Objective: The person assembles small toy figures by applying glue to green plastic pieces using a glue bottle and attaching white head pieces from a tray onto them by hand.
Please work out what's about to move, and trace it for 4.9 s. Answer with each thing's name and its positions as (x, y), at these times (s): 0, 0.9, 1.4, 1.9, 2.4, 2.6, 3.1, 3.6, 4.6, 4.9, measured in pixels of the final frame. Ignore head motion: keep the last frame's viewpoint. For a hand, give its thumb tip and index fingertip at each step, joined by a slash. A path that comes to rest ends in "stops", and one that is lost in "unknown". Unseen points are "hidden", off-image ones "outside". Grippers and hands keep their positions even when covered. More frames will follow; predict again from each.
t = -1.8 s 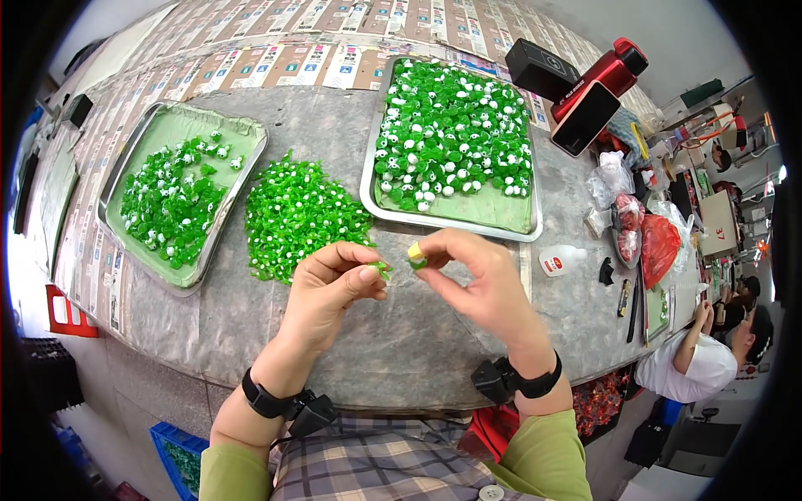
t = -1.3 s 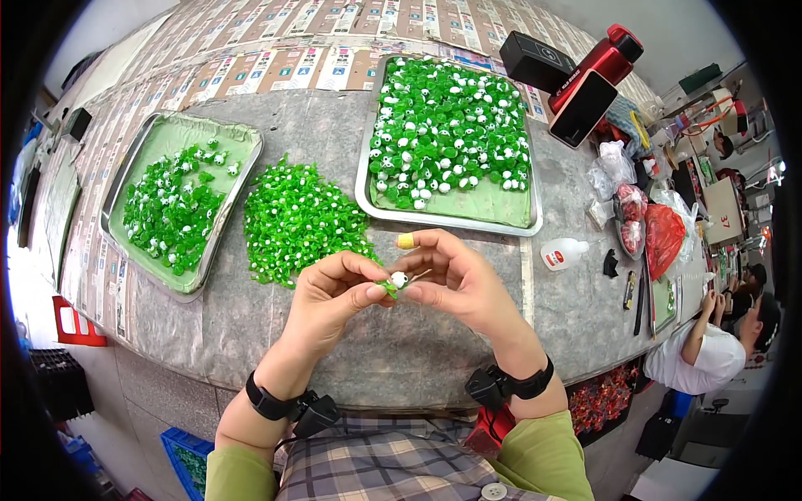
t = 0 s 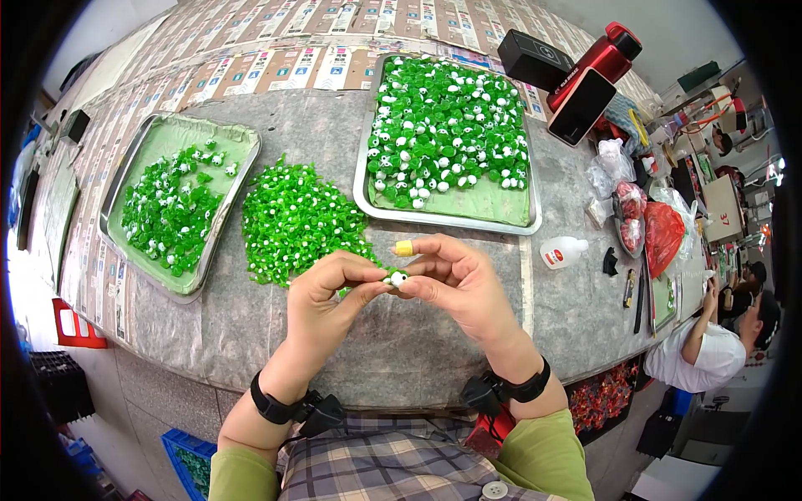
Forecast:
white glue bottle with red label: (560, 252) (560, 252) (560, 252) (560, 252) (573, 229) (546, 228) (489, 279) (479, 281) (487, 277) (481, 275)
small green plastic piece: hidden (378, 268) (382, 266) (359, 251) (371, 259) (374, 262) (383, 272) stops
left hand: (382, 286)/(378, 277) (204, 217)/(217, 199) (372, 266)/(369, 244) (351, 249)/(358, 240) (357, 259)/(365, 247) (359, 261)/(364, 251) (367, 267)/(372, 263) (368, 269)/(372, 265) (372, 271)/(370, 257) (371, 271)/(369, 256)
right hand: (410, 282)/(402, 264) (405, 258)/(405, 245) (397, 263)/(399, 256) (613, 239)/(626, 229) (561, 238)/(569, 212) (535, 257)/(548, 210) (451, 317)/(505, 252) (437, 314)/(490, 255) (447, 305)/(501, 251) (444, 301)/(495, 252)

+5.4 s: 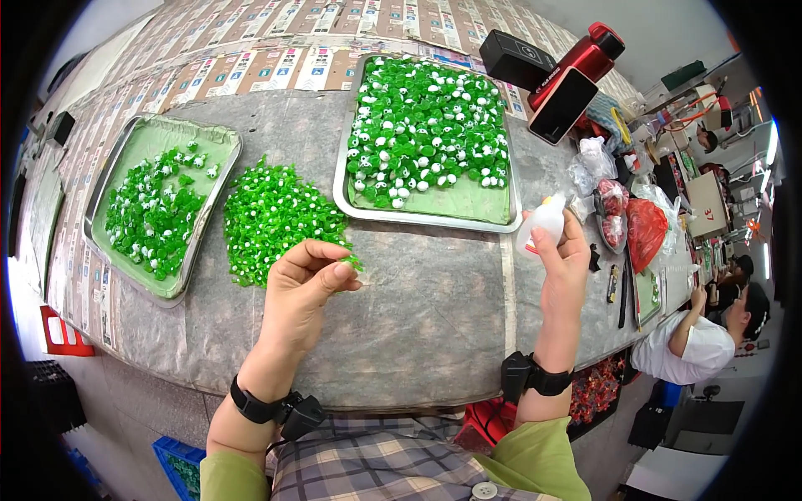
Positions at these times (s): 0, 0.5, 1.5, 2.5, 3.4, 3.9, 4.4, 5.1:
white glue bottle with red label: (543, 227) (538, 248) stops
small green plastic piece: (353, 263) (354, 262) (366, 277) (365, 273) (374, 283) hidden hidden hidden
small bunch of green plastic pieces: hidden hidden hidden hidden hidden (337, 259) (350, 278) (380, 274)
left hand: (344, 265)/(341, 254) (343, 261)/(341, 253) (358, 277)/(360, 266) (350, 270)/(353, 260) (370, 290)/(366, 281) (178, 230)/(192, 209) (208, 228)/(232, 209) (395, 318)/(393, 306)
right hand: (540, 230)/(550, 208) (570, 231)/(598, 216) (388, 295)/(389, 272) (391, 287)/(386, 265) (393, 281)/(379, 265) (369, 251)/(362, 238) (377, 287)/(371, 272) (411, 262)/(414, 251)

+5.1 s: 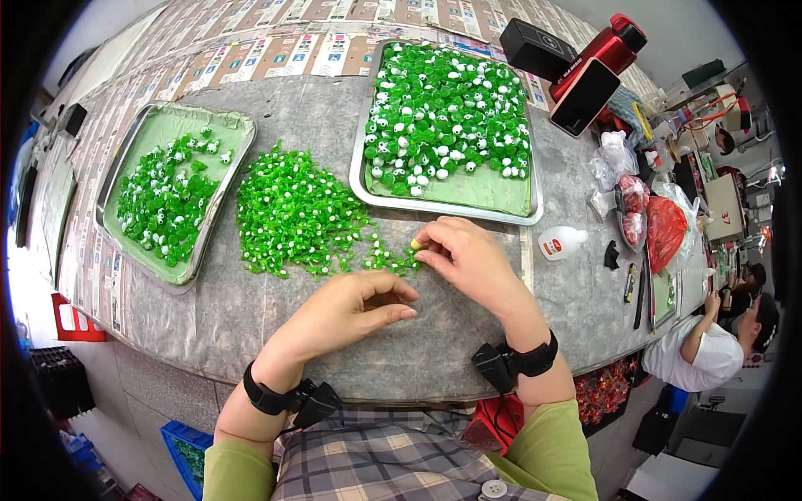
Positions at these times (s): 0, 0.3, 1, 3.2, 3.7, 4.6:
white glue bottle with red label: (559, 242) (559, 242) (559, 242) (482, 280) (491, 270) (480, 272)
small green plastic piece: (412, 253) (423, 256) (395, 269) (381, 266) (380, 264) (374, 258)
left hand: (410, 310)/(409, 297) (392, 281)/(395, 264) (388, 273)/(394, 263) (367, 263)/(372, 258) (365, 262)/(373, 260) (366, 260)/(367, 246)
right hand: (428, 252)/(431, 241) (437, 258)/(441, 248) (408, 270)/(404, 253) (439, 312)/(499, 253) (447, 301)/(505, 247) (442, 296)/(495, 247)

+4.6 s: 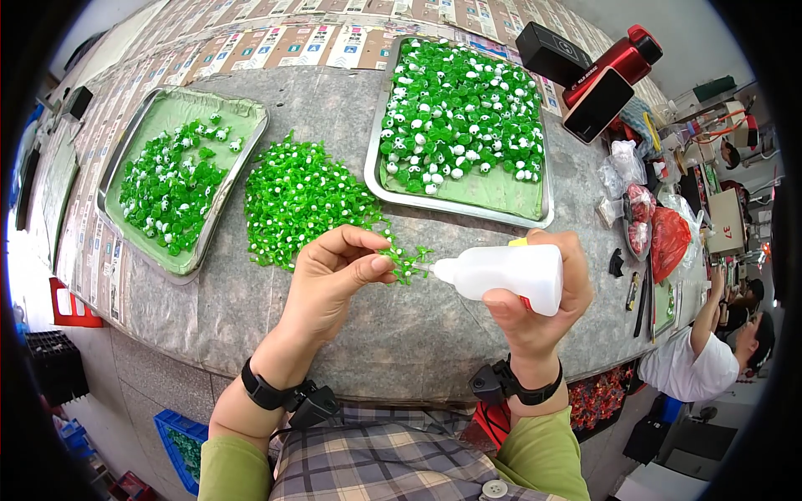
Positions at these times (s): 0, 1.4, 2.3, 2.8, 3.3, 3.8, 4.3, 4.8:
white glue bottle with red label: (505, 276) (575, 245) stops
small green plastic piece: (390, 256) (384, 248) (394, 261) (395, 260) (405, 272) (262, 191) hidden hidden
white panda head with green leaf: hidden (488, 168) (414, 259) (407, 259) (415, 269) (260, 184) hidden hidden
small green plastic piece: hidden hidden hidden hidden hidden (426, 263) (418, 262) (382, 253)
left hand: (382, 258)/(382, 243) (374, 251)/(374, 240) (381, 260)/(386, 248) (388, 263)/(388, 253) (402, 278)/(397, 268) (250, 214)/(263, 196) (315, 217)/(336, 210) (373, 251)/(385, 248)
right hand: (463, 298)/(517, 251) (483, 176)/(501, 165) (423, 271)/(419, 245) (418, 272)/(416, 248) (425, 273)/(411, 253) (446, 246)/(443, 234) (430, 272)/(435, 262) (506, 251)/(524, 217)

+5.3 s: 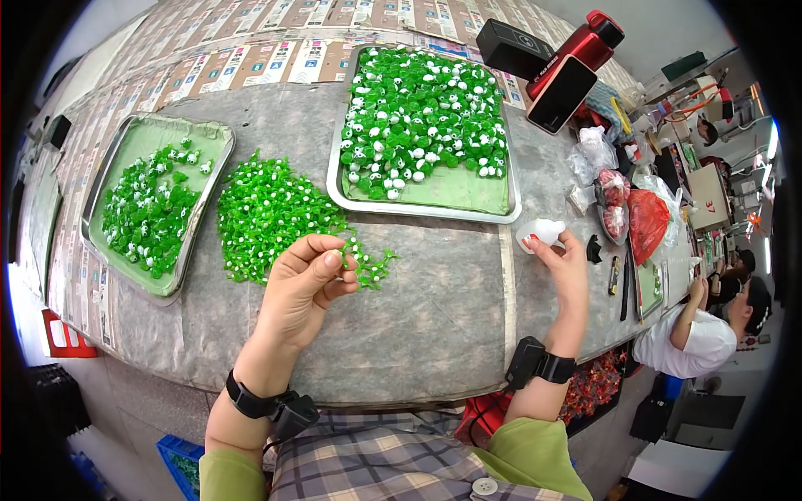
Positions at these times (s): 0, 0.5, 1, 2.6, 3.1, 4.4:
white glue bottle with red label: (538, 235) (523, 226) (456, 275) (454, 264) (543, 222) (539, 239)
right hand: (533, 243)/(542, 226) (506, 262)/(541, 200) (414, 312)/(477, 243) (428, 292)/(477, 237) (540, 227)/(551, 207) (392, 253)/(397, 238)

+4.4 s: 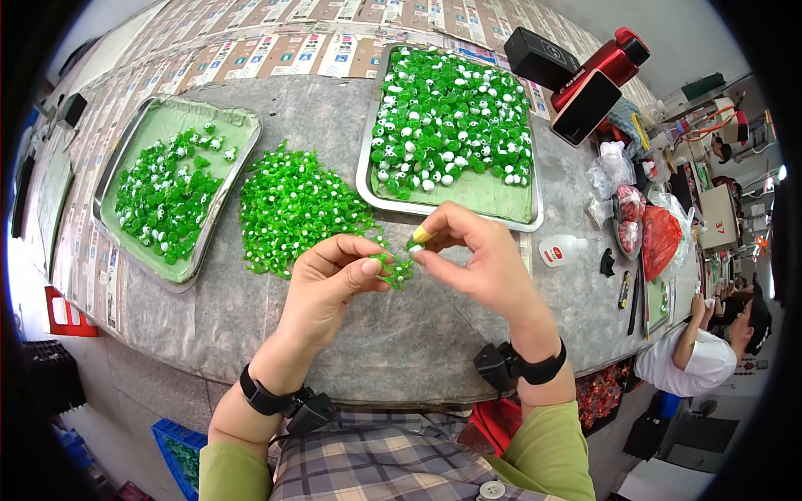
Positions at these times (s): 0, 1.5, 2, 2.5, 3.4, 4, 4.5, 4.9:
white glue bottle with red label: (560, 249) (560, 249) (560, 249) (560, 249) (560, 249) (560, 249) (558, 250) (580, 234)
small green plastic piece: (382, 261) (396, 274) hidden hidden hidden hidden hidden hidden
white panda head with green leaf: (415, 247) (406, 271) hidden hidden hidden hidden hidden hidden
small green plastic piece: hidden hidden hidden (407, 270) (415, 260) (412, 287) (392, 258) (395, 265)
left hand: (371, 259)/(376, 248) (391, 281)/(388, 271) (185, 205)/(208, 182) (389, 278)/(387, 270) (391, 261)/(391, 250) (405, 278)/(416, 269) (377, 257)/(381, 249) (383, 262)/(389, 251)
right hand: (423, 254)/(428, 240) (417, 273)/(402, 257) (422, 270)/(427, 260) (421, 276)/(426, 264) (434, 268)/(441, 255) (426, 291)/(426, 268) (571, 252)/(590, 234) (570, 236)/(577, 215)

